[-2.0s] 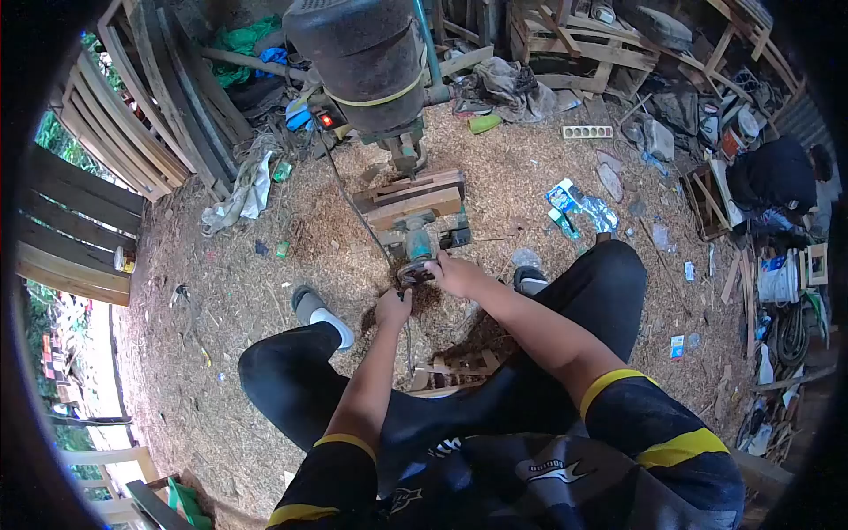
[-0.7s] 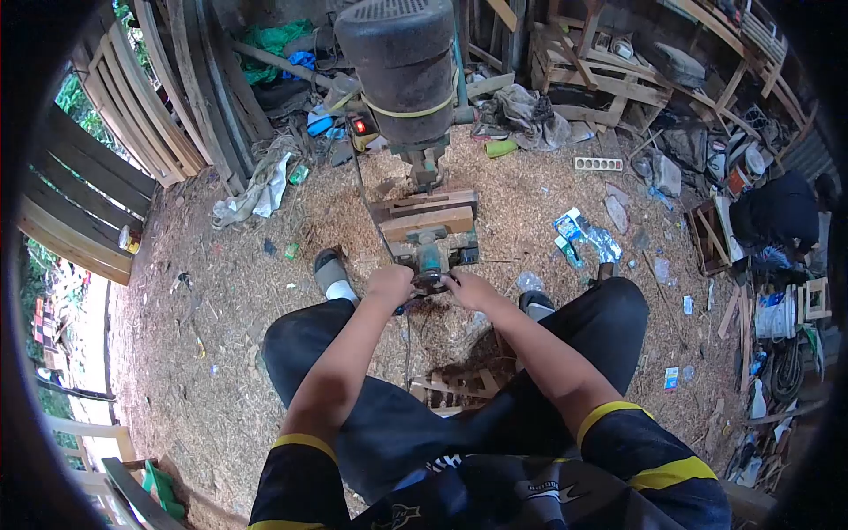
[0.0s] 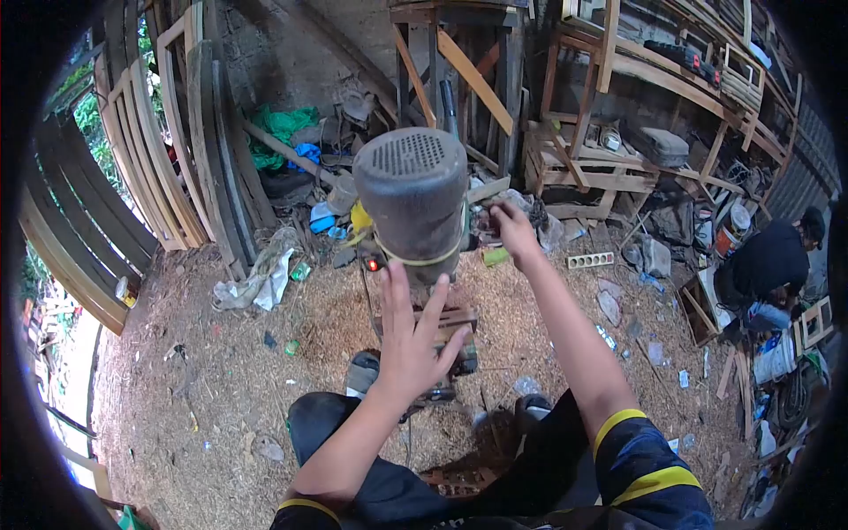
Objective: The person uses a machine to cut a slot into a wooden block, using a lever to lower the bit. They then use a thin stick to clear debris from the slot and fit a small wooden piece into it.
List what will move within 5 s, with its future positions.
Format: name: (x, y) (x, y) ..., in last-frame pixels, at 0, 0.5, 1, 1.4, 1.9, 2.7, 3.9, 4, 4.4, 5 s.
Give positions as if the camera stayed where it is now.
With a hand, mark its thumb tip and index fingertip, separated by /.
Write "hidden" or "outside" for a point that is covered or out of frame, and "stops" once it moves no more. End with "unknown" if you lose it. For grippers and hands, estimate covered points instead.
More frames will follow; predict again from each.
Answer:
teal lever with black grip: (452, 122) (453, 133) (454, 114) (468, 134) (490, 164) (484, 178) (497, 283) (492, 282) (490, 293) (483, 291)
left hand: (459, 330)/(444, 277) (447, 295)/(381, 251) (439, 262)/(372, 201) (473, 271)/(394, 211) (446, 303)/(397, 241) (440, 297)/(411, 248) (424, 305)/(408, 265) (411, 311)/(402, 274) (438, 353)/(438, 340) (434, 392)/(435, 371)
right hand: (491, 209)/(483, 206) (451, 85)/(437, 103) (444, 59)/(439, 71) (451, 44)/(448, 62) (476, 71)/(468, 93) (474, 81)/(473, 115) (519, 338)/(522, 340) (521, 343)/(518, 342) (488, 320)/(483, 317) (473, 310)/(496, 320)

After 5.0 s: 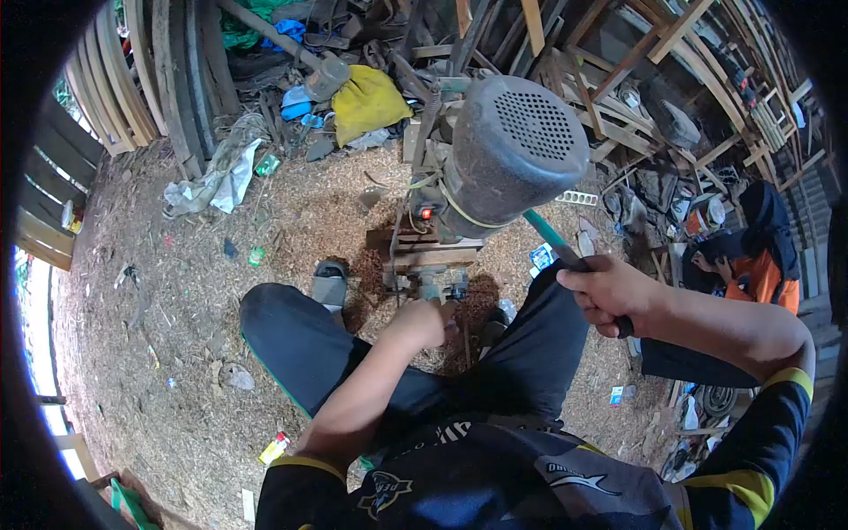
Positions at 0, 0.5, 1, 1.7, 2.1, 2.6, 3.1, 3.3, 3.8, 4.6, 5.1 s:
teal lever with black grip: (562, 250) (542, 268) (504, 273) (491, 265) (561, 304) (602, 248) (557, 136) (556, 84) (534, 133) stops
left hand: (454, 331)/(450, 305) (441, 333)/(434, 325) (462, 374)/(453, 347) (445, 352)/(431, 308) (454, 355)/(453, 322) (458, 340)/(447, 309) (457, 329)/(442, 310) (458, 328)/(442, 310) (396, 306)/(386, 313) (406, 343)/(395, 338) (412, 345)/(400, 340)
right hand: (558, 274)/(575, 287) (540, 283)/(551, 310) (494, 322)/(498, 322) (480, 318)/(484, 304) (551, 319)/(546, 316) (594, 250)/(585, 214) (549, 161)/(541, 151) (543, 118)/(539, 112) (461, 292)/(459, 288) (427, 316)/(436, 309) (430, 317)/(438, 312)

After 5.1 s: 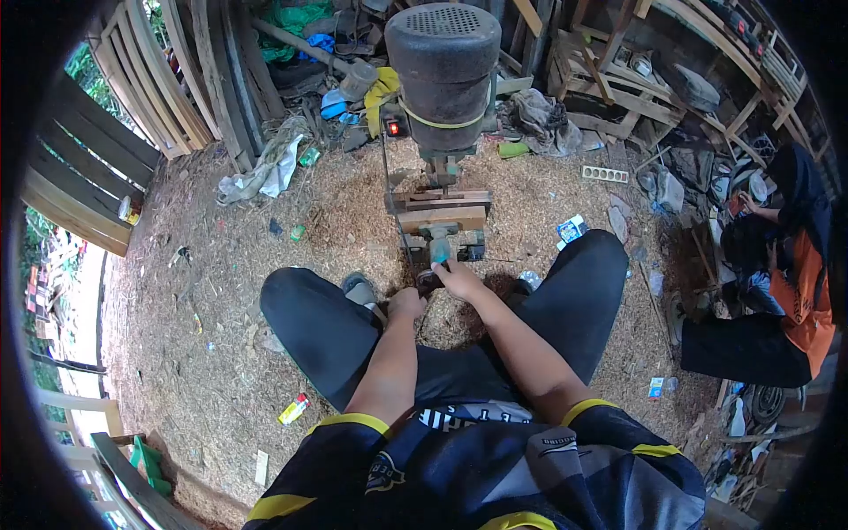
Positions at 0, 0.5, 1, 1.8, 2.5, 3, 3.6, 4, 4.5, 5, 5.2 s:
teal lever with black grip: (493, 82) (493, 82) (493, 82) (493, 82) (493, 82) (493, 82) (493, 82) (493, 82) (492, 8) (498, 10) (510, 28)
left hand: (424, 302)/(415, 298) (427, 303)/(419, 301) (428, 304)/(420, 300) (424, 300)/(415, 296) (422, 257)/(427, 261) (424, 259)/(418, 253) (438, 229)/(438, 223) (461, 243)/(456, 225) (464, 267)/(457, 250) (469, 275)/(461, 255) (466, 270)/(452, 247)
right hand: (431, 264)/(445, 266) (434, 265)/(446, 266) (434, 264)/(446, 268) (437, 268)/(452, 266) (440, 267)/(454, 266) (443, 260)/(452, 263) (484, 224)/(479, 228) (518, 40)/(509, 42) outside outside outside

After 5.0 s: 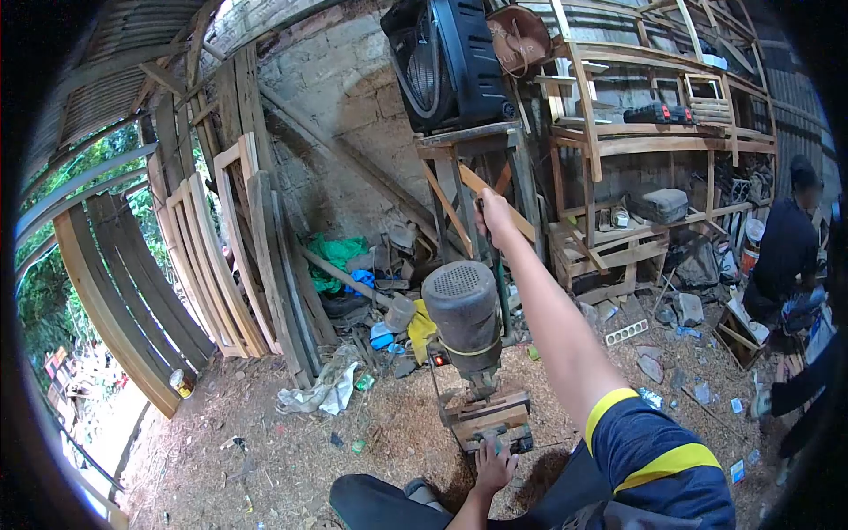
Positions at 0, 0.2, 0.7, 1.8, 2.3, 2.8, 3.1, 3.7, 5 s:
teal lever with black grip: (492, 249) (502, 265) (507, 285) (514, 314) (530, 358) (537, 370) (553, 368) (560, 375) (556, 384)
left hand: (517, 459)/(509, 445) (516, 456)/(501, 442) (510, 410)/(495, 373) (485, 375)/(471, 340) (473, 373)/(457, 343) (458, 378)/(450, 350) (435, 388)/(443, 385) (400, 389)/(413, 389) (477, 460)/(476, 450)
right hand: (482, 193)/(477, 212) (491, 205)/(488, 226) (494, 227)/(497, 249) (502, 268)/(506, 290) (528, 347)/(534, 365) (543, 381)/(533, 378) (527, 383)/(529, 379) (513, 390)/(533, 392) (523, 411)/(544, 417)

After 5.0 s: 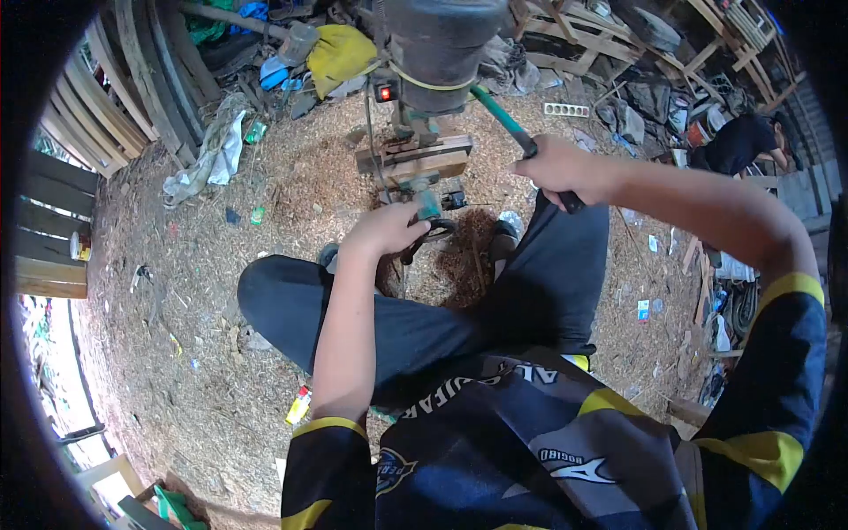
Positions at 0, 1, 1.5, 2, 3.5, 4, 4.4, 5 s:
teal lever with black grip: (522, 138) (500, 148) (479, 155) (463, 150) (531, 5) outside stops
left hand: (426, 227)/(418, 211) (451, 253)/(430, 211) (450, 264)/(426, 208) (452, 262)/(430, 205) (449, 228)/(443, 219) (402, 222)/(392, 233) (412, 260)/(401, 266) (422, 259)/(410, 261)
right hand: (511, 166)/(535, 181) (503, 194)/(513, 195) (485, 206)/(494, 209) (476, 203)/(478, 213) outside (519, 56)/(497, 57) (437, 192)/(434, 190) (435, 215)/(442, 213)

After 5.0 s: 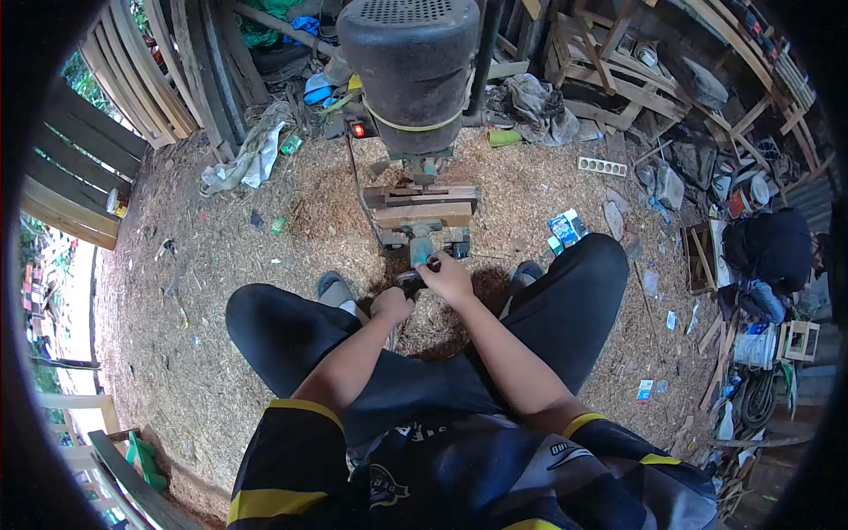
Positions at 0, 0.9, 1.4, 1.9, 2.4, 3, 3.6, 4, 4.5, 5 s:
teal lever with black grip: (488, 42) (488, 42) (488, 42) (488, 42) (488, 42) (488, 42) (505, 30) (505, 64) (507, 158) (503, 156)
left hand: (410, 303)/(400, 302) (423, 303)/(415, 303) (422, 308)/(420, 310) (427, 301)/(419, 303) (433, 308)/(415, 310) (421, 248)/(425, 221) (450, 284)/(456, 269) (413, 228)/(420, 206) (388, 221)/(398, 207) (375, 238)/(383, 231)
right hand: (421, 266)/(432, 264) (437, 261)/(440, 260) (434, 263)/(439, 262) (435, 268)/(436, 265) (436, 265)/(438, 265) (519, 60)/(501, 69) outside outside/(527, 16) (531, 202)/(530, 212) (501, 192)/(509, 203)

